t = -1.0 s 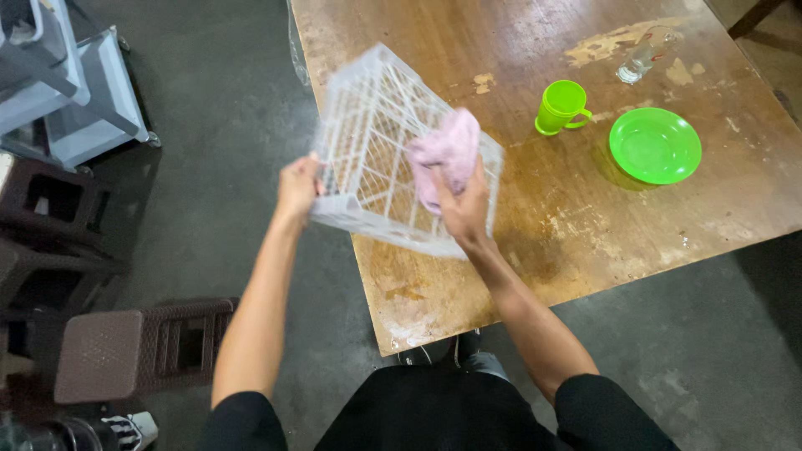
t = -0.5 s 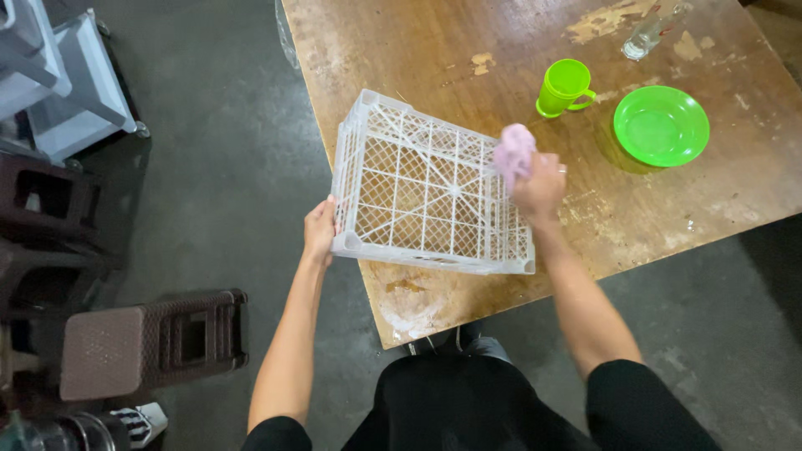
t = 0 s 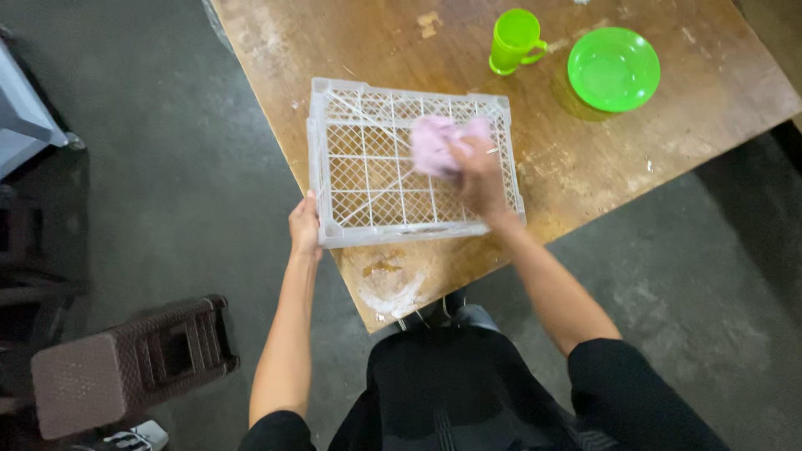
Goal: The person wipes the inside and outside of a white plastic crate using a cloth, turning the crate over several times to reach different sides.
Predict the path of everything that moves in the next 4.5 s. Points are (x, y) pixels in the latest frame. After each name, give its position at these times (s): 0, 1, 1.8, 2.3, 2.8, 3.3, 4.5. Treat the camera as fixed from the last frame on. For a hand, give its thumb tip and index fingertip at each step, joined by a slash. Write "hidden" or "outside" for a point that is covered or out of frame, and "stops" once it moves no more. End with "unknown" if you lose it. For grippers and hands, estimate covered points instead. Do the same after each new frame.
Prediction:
white plastic crate: (411, 163) (414, 144) (392, 147) (387, 141) (347, 148) (409, 108) outside
pink cloth: (445, 143) (546, 163) (463, 177) (461, 185) (517, 182) (472, 209) hidden
left hand: (310, 191)/(326, 194) (328, 192)/(341, 190) (346, 215)/(358, 209) (343, 219)/(357, 208) (292, 233)/(310, 223) (322, 170)/(341, 182) outside
right hand: (444, 168)/(449, 140) (525, 182)/(551, 169) (454, 197)/(479, 182) (450, 182)/(474, 168) (510, 180)/(528, 171) (504, 212)/(515, 194) outside

